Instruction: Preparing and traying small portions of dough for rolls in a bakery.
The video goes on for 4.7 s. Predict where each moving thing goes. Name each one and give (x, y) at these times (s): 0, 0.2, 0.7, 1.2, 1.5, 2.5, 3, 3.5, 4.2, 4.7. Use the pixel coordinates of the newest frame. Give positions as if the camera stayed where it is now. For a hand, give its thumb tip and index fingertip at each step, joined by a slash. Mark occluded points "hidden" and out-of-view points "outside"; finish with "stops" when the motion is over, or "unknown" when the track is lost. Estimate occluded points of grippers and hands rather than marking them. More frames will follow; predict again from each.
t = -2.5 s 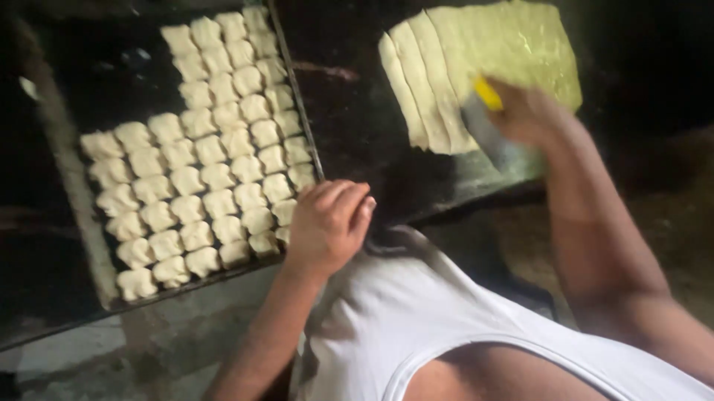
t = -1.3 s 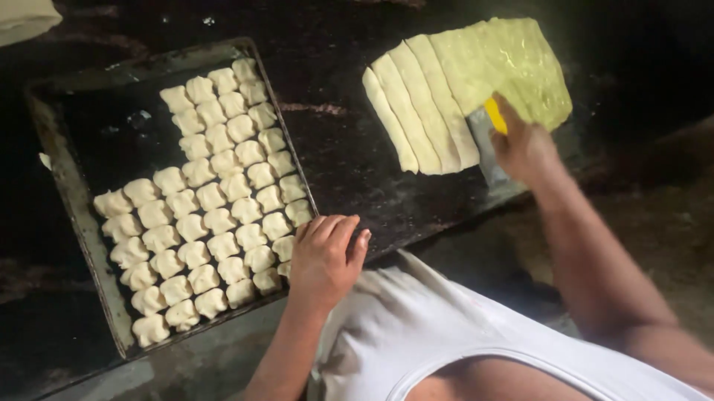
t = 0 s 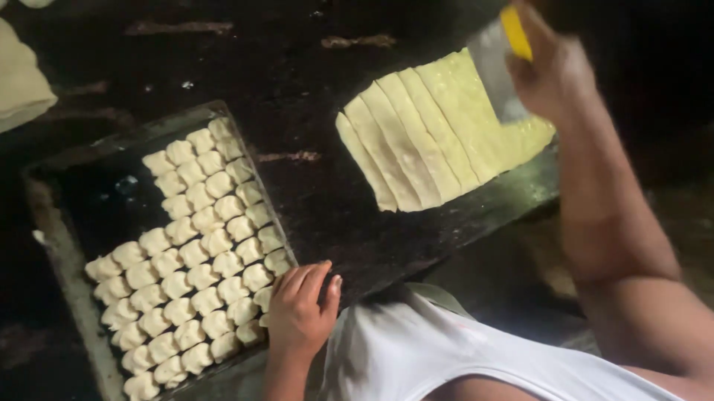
dough scraper with yellow handle: (500, 65) (445, 51) (485, 126) (463, 32) (489, 89) (513, 68) (514, 109) (502, 9) (520, 92) (505, 115)
left hand: (336, 278)/(326, 264) (326, 277)/(318, 262) (327, 268)/(319, 254) (327, 267)/(319, 252) (328, 263)/(318, 248) (324, 267)/(317, 251) (325, 259)/(316, 244) (311, 270)/(305, 257) (326, 253)/(315, 238) (326, 248)/(314, 236)
right hand: (502, 68)/(510, 18) (453, 38)/outside (487, 125)/(479, 90) (469, 34)/outside (489, 90)/(488, 51) (501, 67)/(493, 32) (514, 119)/(521, 79) (500, 20)/outside (518, 101)/(518, 64) (507, 102)/(512, 88)

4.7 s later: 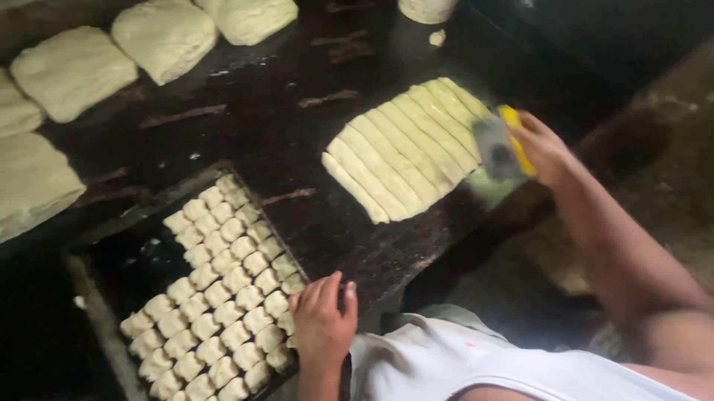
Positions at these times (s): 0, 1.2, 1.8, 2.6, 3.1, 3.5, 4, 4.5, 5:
dough scraper with yellow handle: (502, 145) (455, 153) (455, 153) (455, 153) (455, 153) (455, 153) (455, 153) (455, 153) (425, 153)
long dough strip: (457, 111) (574, 184) (519, 218) (539, 193) (530, 202) (520, 210) (526, 234) (516, 254) (524, 248)
left hand: (353, 288)/(341, 277) (498, 227)/(497, 217) (410, 263)/(408, 260) (464, 238)/(453, 227) (474, 228)/(463, 222) (476, 225)/(465, 220) (479, 241)/(470, 229) (450, 243)/(448, 238) (440, 247)/(437, 240)
right hand: (505, 131)/(509, 118) (610, 161)/(595, 140) (582, 180)/(572, 167) (574, 210)/(543, 184) (554, 216)/(524, 187) (544, 224)/(507, 202) (525, 251)/(492, 232) (499, 267)/(465, 249) (412, 137)/(427, 101)

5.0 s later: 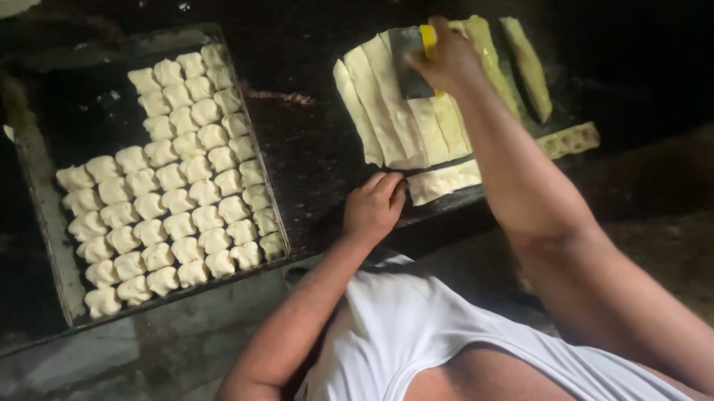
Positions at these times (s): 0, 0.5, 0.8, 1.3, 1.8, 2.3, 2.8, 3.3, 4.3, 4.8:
dough scraper with yellow handle: (415, 62) (468, 196) (466, 197) (527, 175) (558, 148) (642, 116) (456, 83) stops
small dough piece: hidden hidden hidden (424, 188) (424, 188) (424, 191) (416, 201) (399, 202) (403, 200) (403, 180)
left hand: (402, 185)/(401, 177) (414, 191)/(406, 182) (420, 195)/(414, 183) (422, 194)/(415, 178) (425, 189)/(419, 167) (425, 191)/(415, 176) (417, 210)/(413, 199) (408, 208)/(395, 182) (401, 213)/(387, 202) (413, 183)/(411, 172)
right hand: (408, 60)/(436, 21) (465, 185)/(479, 152) (466, 182)/(482, 151) (527, 162)/(541, 134) (569, 142)/(581, 131) (657, 104)/(674, 98) (468, 148)/(460, 123) (400, 190)/(403, 178) (414, 195)/(412, 180) (426, 197)/(423, 191)

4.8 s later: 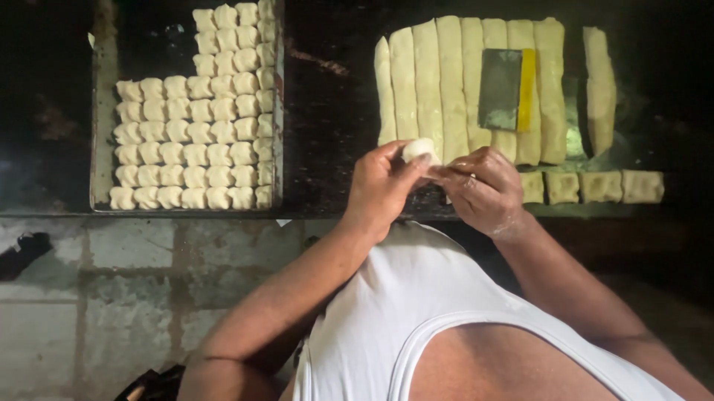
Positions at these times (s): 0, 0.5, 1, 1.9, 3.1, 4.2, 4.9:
small dough piece: (419, 153) (396, 181) (365, 176) (176, 58) (187, 62) stops
small dough piece: hidden hidden hidden hidden (452, 183) (392, 162) (401, 151)
left hand: (431, 162)/(434, 152) (385, 173)/(359, 134) (208, 161)/(184, 137) (170, 63)/(169, 57) (352, 158)/(352, 140) (390, 158)/(389, 149) (397, 163)/(405, 149)
right hand: (442, 180)/(438, 170) (402, 180)/(398, 149) (368, 191)/(365, 158) (223, 67)/(218, 53) (452, 194)/(464, 182) (408, 182)/(408, 174) (396, 194)/(403, 160)

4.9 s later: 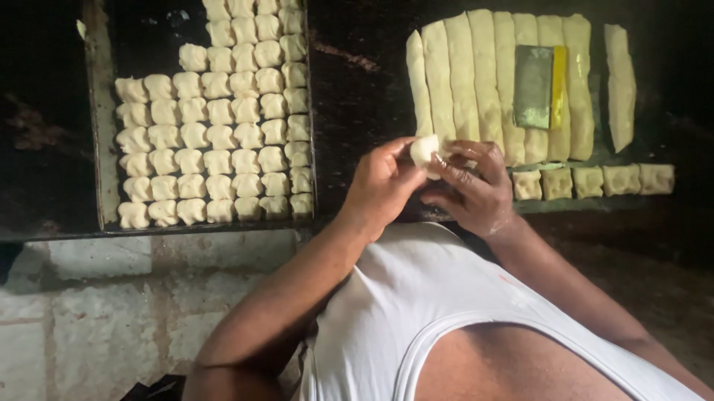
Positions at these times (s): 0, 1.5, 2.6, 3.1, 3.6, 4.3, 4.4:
small dough piece: (425, 151) (395, 141) (363, 148) (187, 12) (229, 18) (195, 34) (195, 34)
small dough piece: (525, 185) (525, 185) (525, 185) (525, 185) (525, 186) (525, 187) (494, 191)
left hand: (427, 165)/(434, 149) (401, 151)/(404, 144) (189, 176)/(164, 154) (158, 119)/(132, 96) (211, 8)/outside (338, 125)/(347, 107) (409, 185)/(412, 163)
right hand: (423, 198)/(434, 162) (415, 170)/(412, 159) (359, 159)/(357, 130) (215, 39)/(200, 5) (407, 95)/(405, 77) (527, 191)/(537, 180) (497, 200)/(509, 190)

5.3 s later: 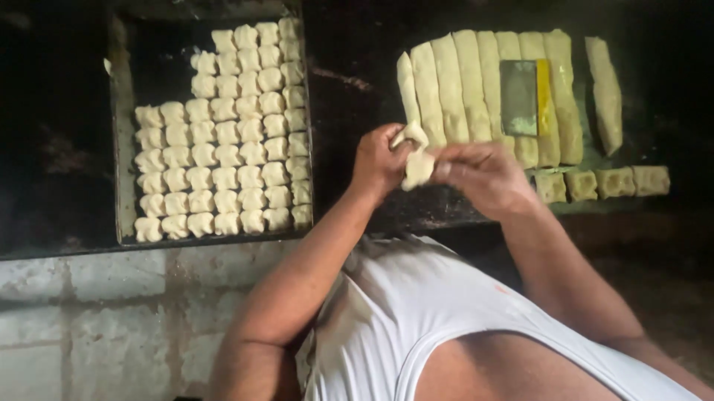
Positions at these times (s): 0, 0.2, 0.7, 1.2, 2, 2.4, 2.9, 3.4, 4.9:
small dough piece: (415, 156) (427, 157) (422, 158) (436, 156) (398, 167) (375, 171) (299, 133) (180, 43) (180, 43)
small dough piece: (550, 187) (550, 187) (550, 187) (550, 187) (550, 187) (550, 187) (550, 187) hidden (453, 200)
left hand: (411, 145)/(412, 136) (431, 169)/(433, 156) (418, 152)/(431, 159) (427, 171)/(408, 172) (394, 177)/(400, 159) (314, 167)/(287, 130) (182, 206)/(162, 182) (177, 142)/(169, 125) (411, 201)/(408, 181)
right hand: (442, 170)/(432, 160) (435, 144)/(450, 124) (429, 183)/(430, 157) (445, 160)/(440, 148) (405, 158)/(393, 126) (383, 159)/(380, 156) (311, 139)/(301, 108) (223, 73)/(221, 60) (470, 205)/(470, 192)

